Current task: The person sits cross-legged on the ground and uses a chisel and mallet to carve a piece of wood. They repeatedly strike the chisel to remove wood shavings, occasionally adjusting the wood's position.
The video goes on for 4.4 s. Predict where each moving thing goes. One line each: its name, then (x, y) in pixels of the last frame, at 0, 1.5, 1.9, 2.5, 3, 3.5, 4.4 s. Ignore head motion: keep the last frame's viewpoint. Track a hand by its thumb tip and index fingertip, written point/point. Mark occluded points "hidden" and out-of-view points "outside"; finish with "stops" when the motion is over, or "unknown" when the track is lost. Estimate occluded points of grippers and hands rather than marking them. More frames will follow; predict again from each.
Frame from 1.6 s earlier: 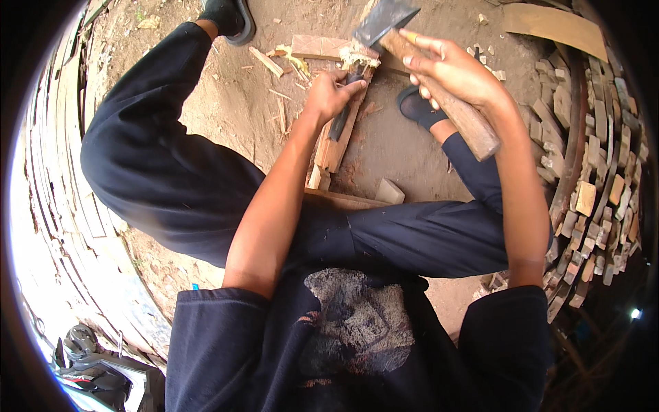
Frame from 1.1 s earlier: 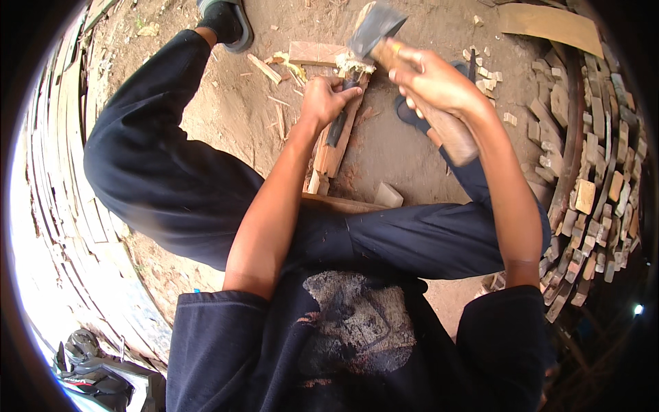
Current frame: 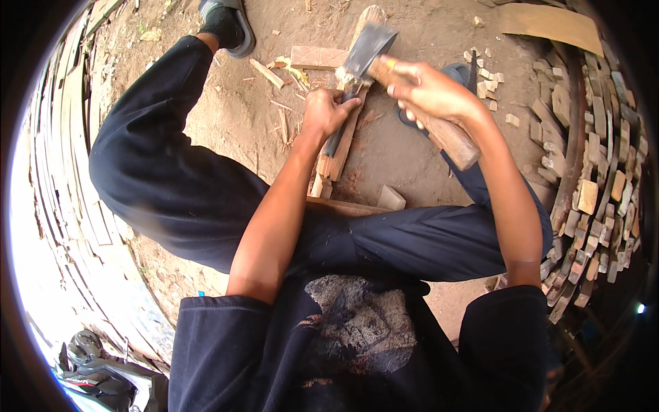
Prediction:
wooden-handled metal mallet: (408, 93) (396, 172) (443, 140) (456, 88) (451, 83) (446, 86) (463, 82)
chisel with frayed handle: (342, 108) (348, 102) (359, 101) stops
left hand: (356, 105)/(343, 104) (358, 92)/(343, 91) (376, 100)/(356, 94) stops
right hand: (391, 86)/(384, 57) (380, 165)/(382, 148) (426, 128)/(427, 107) (433, 74)/(432, 47) (427, 69)/(430, 47) (424, 74)/(424, 49) (440, 64)/(440, 41)

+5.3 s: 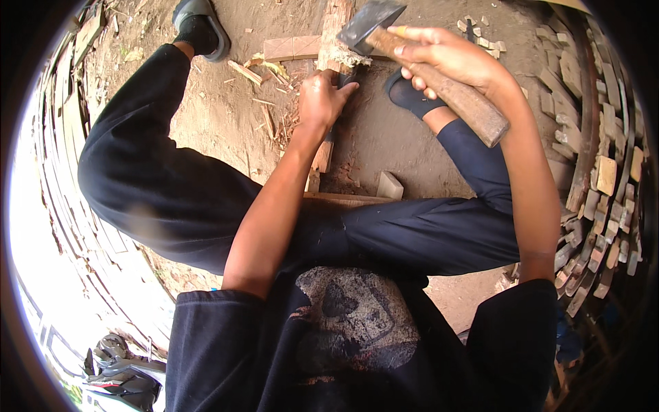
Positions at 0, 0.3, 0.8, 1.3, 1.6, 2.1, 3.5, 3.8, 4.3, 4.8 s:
wooden-handled metal mallet: (422, 70) (411, 50) (444, 101) (393, 158) (394, 155) (398, 147) stops
chisel with frayed handle: (337, 90) (334, 89) (327, 78) (286, 79) (285, 90) (287, 77) (108, 150) (155, 102) (186, 88) (195, 84)
long reddish piece of wood: (332, 80) (332, 80) (332, 80) (332, 80) (332, 80) (332, 80) (293, 2) (329, 60) (321, 73) (322, 76)
left hand: (353, 86)/(336, 81) (351, 86)/(333, 81) (341, 74)/(321, 70) (295, 45)/(291, 62) (309, 72)/(294, 88) (306, 64)/(302, 77) (85, 121)/(95, 130) (151, 66)/(156, 73) (197, 48)/(191, 59) (208, 45)/(200, 52)
right hand: (396, 52)/(389, 33) (385, 37)/(385, 16) (427, 93)/(428, 67) (379, 156)/(375, 135) (384, 152)/(382, 132) (331, 119)/(299, 135) outside (318, 27)/outside (308, 36)/(356, 12) (309, 38)/(346, 24)

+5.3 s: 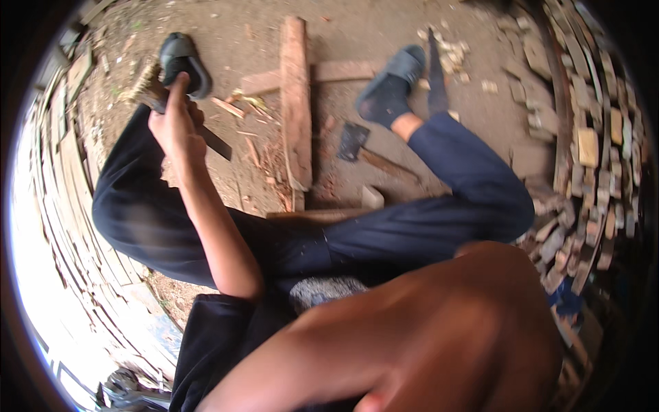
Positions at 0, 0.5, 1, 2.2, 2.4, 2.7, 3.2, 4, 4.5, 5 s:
wooden-handled metal mallet: (375, 160) (375, 160) (375, 160) (375, 160) (375, 160) (375, 160) (375, 162) (371, 164) outside outside
chisel with frayed handle: (179, 113) (194, 108) (203, 102) (216, 103) (227, 90) (269, 50) (282, 60) (288, 61) (294, 61) (288, 62)
left hand: (185, 76)/(182, 86) (203, 72)/(202, 81) (214, 70)/(213, 77) (230, 71)/(232, 80) (238, 56)/(240, 64) (278, 24)/(278, 27) (296, 39)/(286, 44) (300, 44)/(289, 48) (310, 45)/(289, 41) (302, 49)/(284, 47)
right hand: (231, 128)/(195, 112) outside (364, 62)/(364, 51) (361, 66)/(363, 60) (390, 61)/(391, 53) (378, 151)/(384, 142) (376, 174)/(379, 152) (357, 165)/(360, 163) outside outside

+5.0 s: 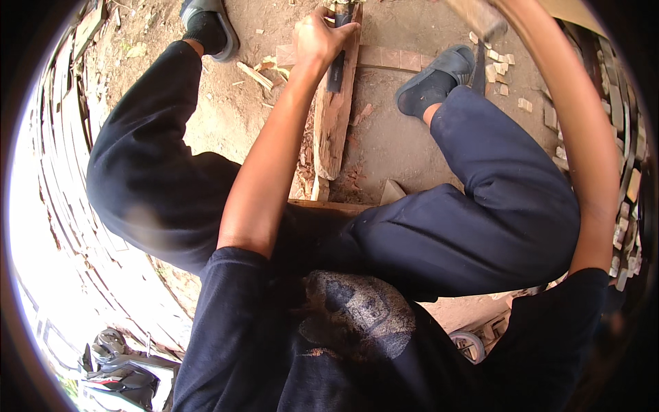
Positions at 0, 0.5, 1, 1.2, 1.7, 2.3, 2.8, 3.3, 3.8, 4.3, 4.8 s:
wooden-handled metal mallet: (465, 5) (468, 9) (479, 22) (510, 28) hidden hidden hidden hidden (443, 14) (443, 16) (418, 3)
chisel with frayed handle: (339, 39) (340, 44) (342, 49) (343, 45) (342, 48) (341, 50) (339, 51) (338, 50) (338, 52) (336, 54) (332, 54)
left hand: (358, 28)/(336, 21) (359, 32)/(333, 22) (359, 36)/(333, 28) (360, 33)/(335, 23) (359, 34)/(333, 23) (357, 36)/(331, 25) (354, 38)/(330, 27) (353, 36)/(330, 36) (353, 40)/(329, 41) (350, 40)/(325, 36) (345, 40)/(323, 41)

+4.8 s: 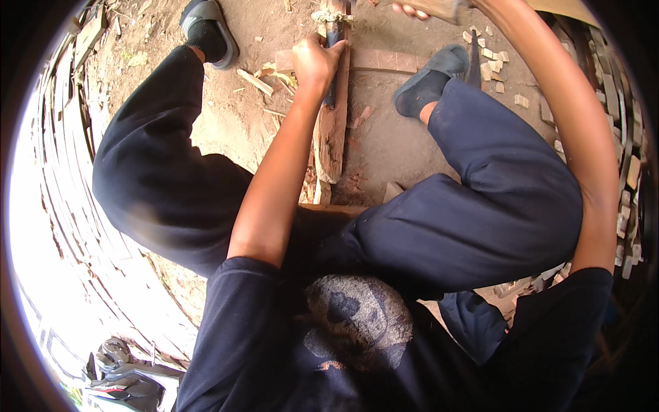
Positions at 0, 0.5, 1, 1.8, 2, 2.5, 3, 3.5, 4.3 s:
wooden-handled metal mallet: (412, 3) hidden hidden (394, 15) (428, 6) (405, 7) (394, 6) (404, 3) outside
left hand: (344, 43)/(323, 45) (348, 44)/(326, 44) (348, 45)/(330, 45) (351, 52)/(330, 49) (352, 55)/(332, 52) (346, 51)/(326, 47) (346, 53)/(322, 49) (352, 53)/(328, 48) (349, 55)/(331, 57)
right hand: outside outside outside (399, 22)/(392, 4) (430, 0)/outside (393, 2)/(390, 13) (379, 10)/(382, 24) outside outside

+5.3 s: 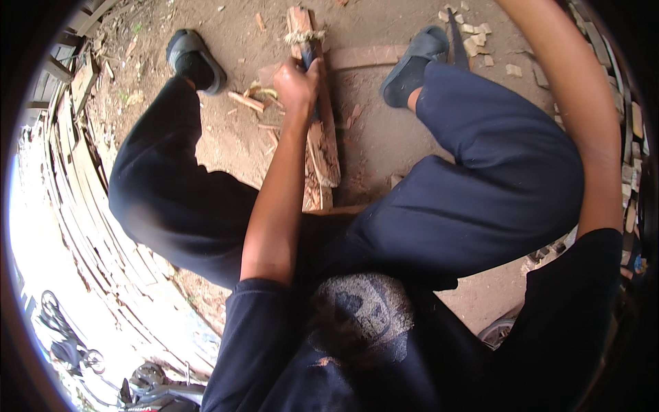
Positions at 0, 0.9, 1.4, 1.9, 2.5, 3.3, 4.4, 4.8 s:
wooden-handled metal mallet: hidden hidden hidden hidden hidden hidden (308, 24) (336, 37)
chisel with frayed handle: (310, 74) (307, 80) (307, 82) (307, 85) (306, 85) (309, 87) (305, 96) (307, 101)
left hand: (319, 61)/(300, 67) (314, 65)/(296, 72) (316, 67)/(300, 74) (315, 71)/(299, 75) (314, 71)/(298, 78) (317, 75)/(299, 74) (312, 85)/(293, 82) (314, 87)/(293, 84)
right hand: outside outside outside outside outside outside (333, 0)/(335, 13) (324, 21)/(330, 33)

